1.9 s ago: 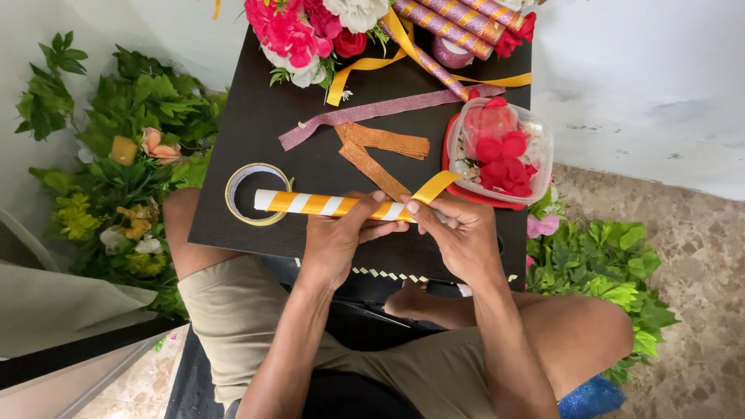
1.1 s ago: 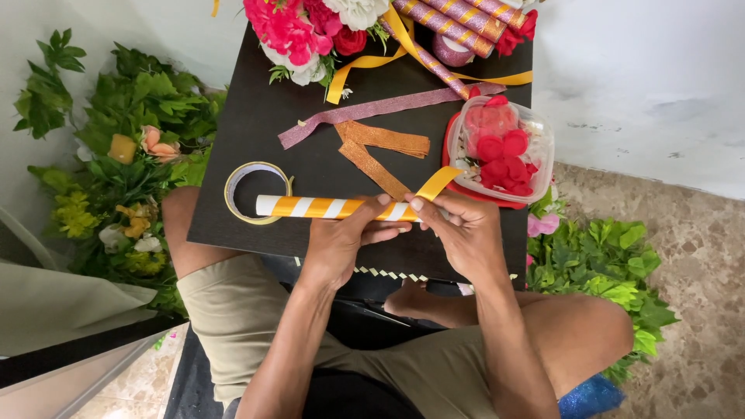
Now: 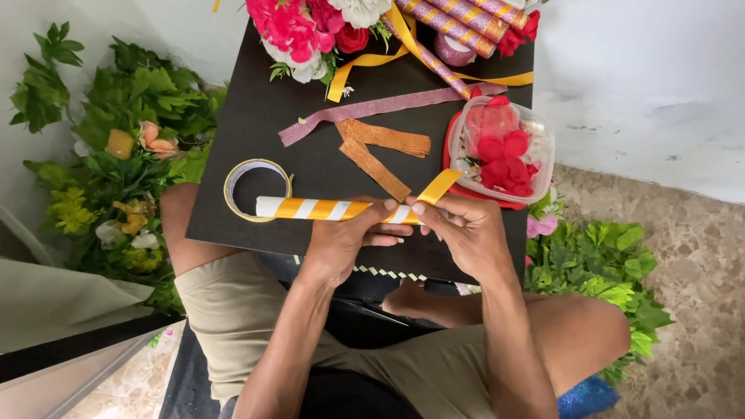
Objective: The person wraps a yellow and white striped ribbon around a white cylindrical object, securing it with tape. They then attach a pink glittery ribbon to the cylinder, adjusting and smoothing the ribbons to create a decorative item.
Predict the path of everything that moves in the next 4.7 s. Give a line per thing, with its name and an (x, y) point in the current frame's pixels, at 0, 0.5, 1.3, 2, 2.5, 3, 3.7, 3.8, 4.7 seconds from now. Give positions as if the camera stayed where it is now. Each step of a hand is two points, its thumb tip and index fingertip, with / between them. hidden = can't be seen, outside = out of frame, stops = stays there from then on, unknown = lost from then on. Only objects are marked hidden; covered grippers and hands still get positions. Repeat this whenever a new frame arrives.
left hand: (399, 202)/(398, 206) (405, 190)/(403, 204) (403, 195)/(408, 200) (404, 197)/(406, 197) (405, 201)/(404, 199) (407, 195)/(410, 194) (406, 192)/(409, 201) (411, 197)/(406, 203) (411, 200)/(409, 207)
right hand: (418, 211)/(411, 203) (425, 207)/(420, 196) (418, 210)/(417, 197) (422, 212)/(417, 200) (418, 209)/(410, 203) (419, 210)/(415, 197) (426, 209)/(423, 198) (424, 210)/(421, 199) (425, 207)/(425, 218)

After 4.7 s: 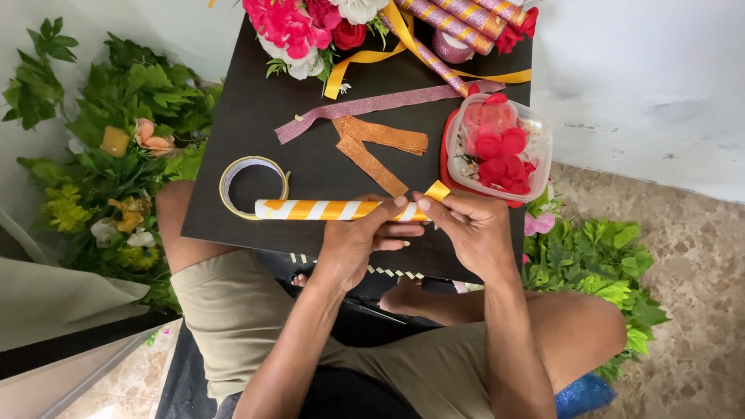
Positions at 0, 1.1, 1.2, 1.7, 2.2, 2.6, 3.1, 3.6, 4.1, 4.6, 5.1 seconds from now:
white cylindrical tube: (350, 211) (342, 211) (342, 210) (336, 213) (338, 211) (326, 211) (324, 216) (336, 211) (342, 266) (339, 258) (323, 252)
yellow satin ribbon: (357, 211) (348, 211) (348, 210) (339, 213) (340, 211) (329, 211) (328, 216) (336, 211) (342, 266) (339, 258) (323, 252)
left hand: (407, 198)/(406, 205) (408, 197)/(403, 201) (403, 197)/(398, 202) (407, 206)/(401, 204) (408, 196)/(407, 196) (407, 207)/(400, 198) (407, 223)/(398, 203) (433, 270)/(407, 254) (409, 281)/(422, 266) (403, 273)/(414, 257) (388, 256)/(398, 248)
right hand: (422, 205)/(422, 216) (421, 203)/(415, 210) (418, 203)/(411, 203) (418, 204)/(411, 202) (416, 216)/(415, 198) (417, 212)/(407, 201) (417, 220)/(410, 200) (413, 225)/(412, 206) (421, 274)/(418, 253) (414, 270)/(414, 243) (428, 285)/(428, 284)

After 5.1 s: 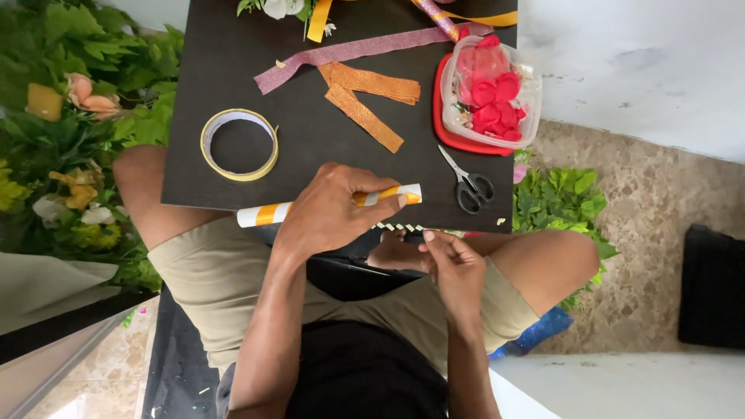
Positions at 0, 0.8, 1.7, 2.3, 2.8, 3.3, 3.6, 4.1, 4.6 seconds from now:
small piece of tape: (420, 228) (417, 229) (420, 208) (419, 207) (419, 207) (418, 206) (422, 203) hidden hidden
left hand: (400, 205)/(407, 196) (403, 210)/(407, 200) (407, 219)/(411, 208) (406, 218)/(410, 209) (405, 217)/(411, 207) (407, 214)/(412, 208) (413, 211)/(418, 207) (414, 210)/(418, 212) (416, 209)/(420, 203)
right hand: (427, 234)/(426, 235) (422, 229)/(423, 233) (426, 213)/(429, 211) (428, 213)/(426, 211) (428, 214)/(429, 211) (427, 213)/(427, 206) (429, 206)/(429, 199) (440, 196)/(424, 197) (426, 190)/(425, 199)

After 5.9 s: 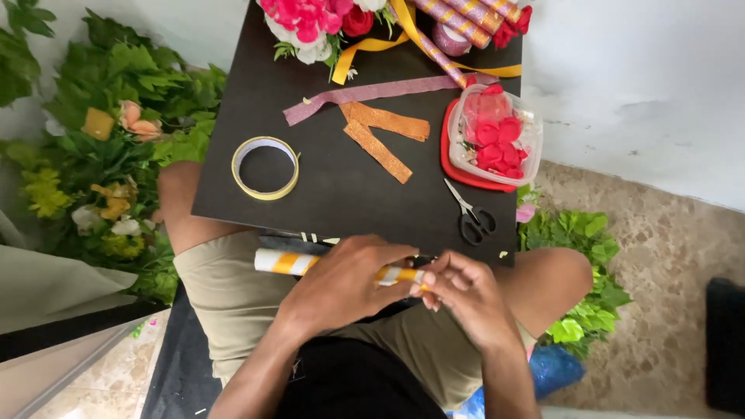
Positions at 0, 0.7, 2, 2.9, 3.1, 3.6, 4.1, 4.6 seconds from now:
white cylindrical tube: (342, 270) (294, 216) (310, 77) (234, 49) (237, 62) (274, 81) (282, 69) (285, 69)
yellow satin ribbon: (342, 270) (294, 218) (310, 77) (235, 56) (238, 64) (276, 71) (282, 60) (283, 66)
pink glittery ribbon: (388, 88) (388, 88) (388, 88) (393, 86) (392, 83) (367, 72) (376, 62) (362, 99)
small pale yellow tape scrap: (306, 100) (306, 100) hidden hidden hidden hidden (418, 105) (505, 257)
left hand: (414, 285)/(416, 253) (269, 172)/(299, 189) outside/(333, 42) outside/(259, 22) outside/(266, 42) (321, 56)/(306, 75) (323, 56)/(313, 70) (326, 63)/(304, 66)
right hand: (423, 276)/(430, 283) (383, 268)/(380, 260) (387, 146)/(398, 143) (309, 101)/(319, 102) (309, 96)/(311, 96) (334, 59)/(330, 50) (432, 115)/(425, 107) (510, 253)/(510, 263)

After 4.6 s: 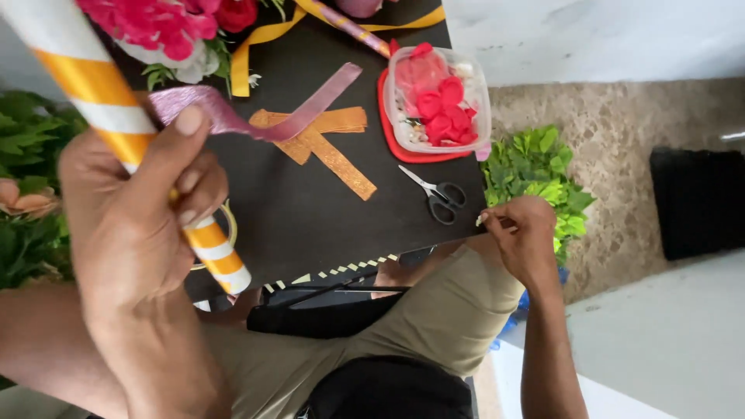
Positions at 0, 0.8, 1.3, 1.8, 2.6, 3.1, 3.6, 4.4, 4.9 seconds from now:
white cylindrical tube: (145, 151) (273, 202) (200, 163) (339, 211) (321, 188) (339, 182) (344, 180) (338, 168) (337, 169)
yellow satin ribbon: (140, 149) (273, 202) (200, 163) (345, 202) (321, 188) (339, 182) (352, 169) (340, 163) (337, 162)
pink glittery ribbon: (270, 132) (336, 193) (414, 209) (393, 284) (404, 200) (390, 188) (393, 185) (387, 186) (386, 188)
left hand: (201, 119)/(170, 136) (343, 202)/(354, 203) (263, 131)/(239, 155) (405, 205)/(390, 214) (349, 127)/(342, 144) (357, 125)/(360, 151) (363, 128)/(381, 151) (372, 131)/(376, 152) (371, 130)/(369, 169)
right hand: (484, 212)/(487, 221) (413, 236)/(398, 145) (458, 259)/(475, 273) (440, 257)/(428, 205) (395, 156)/(394, 148) (386, 133)/(389, 132) (385, 132)/(388, 136) (383, 131)/(385, 141) (384, 133)/(389, 145)

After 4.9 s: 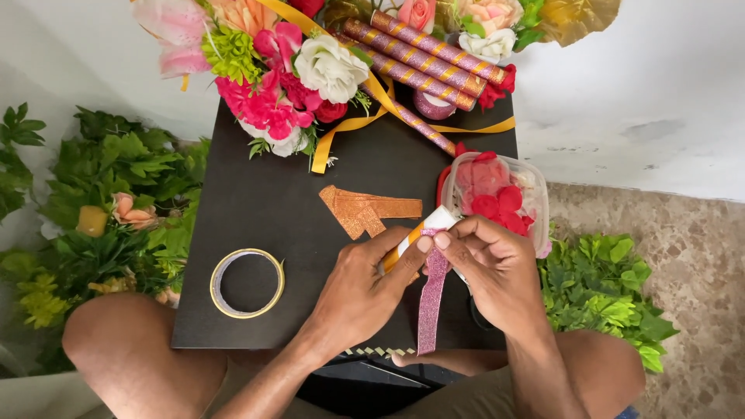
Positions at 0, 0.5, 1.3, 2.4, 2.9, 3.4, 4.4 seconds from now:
white cylindrical tube: (389, 268) (389, 269) (403, 283) outside (413, 374) (373, 323) (369, 293)
yellow satin ribbon: (391, 261) (392, 263) (408, 280) outside (429, 373) (390, 320) (388, 288)
pink glittery ribbon: (432, 292) (431, 294) (423, 314) outside (496, 395) (441, 333) (419, 310)
small piece of tape: hidden hidden hidden hidden hidden (493, 315) (442, 277)
left hand: (428, 242)/(419, 272) (429, 247)/(425, 270) (446, 270)/(444, 287) outside (496, 394)/(431, 401) (454, 320)/(412, 344) (444, 278)/(394, 306)
right hand: (441, 241)/(443, 252) (441, 242)/(442, 252) (495, 274)/(496, 269) (465, 377)/(462, 370) (450, 365)/(452, 359) (503, 321)/(499, 319) (444, 284)/(445, 283)

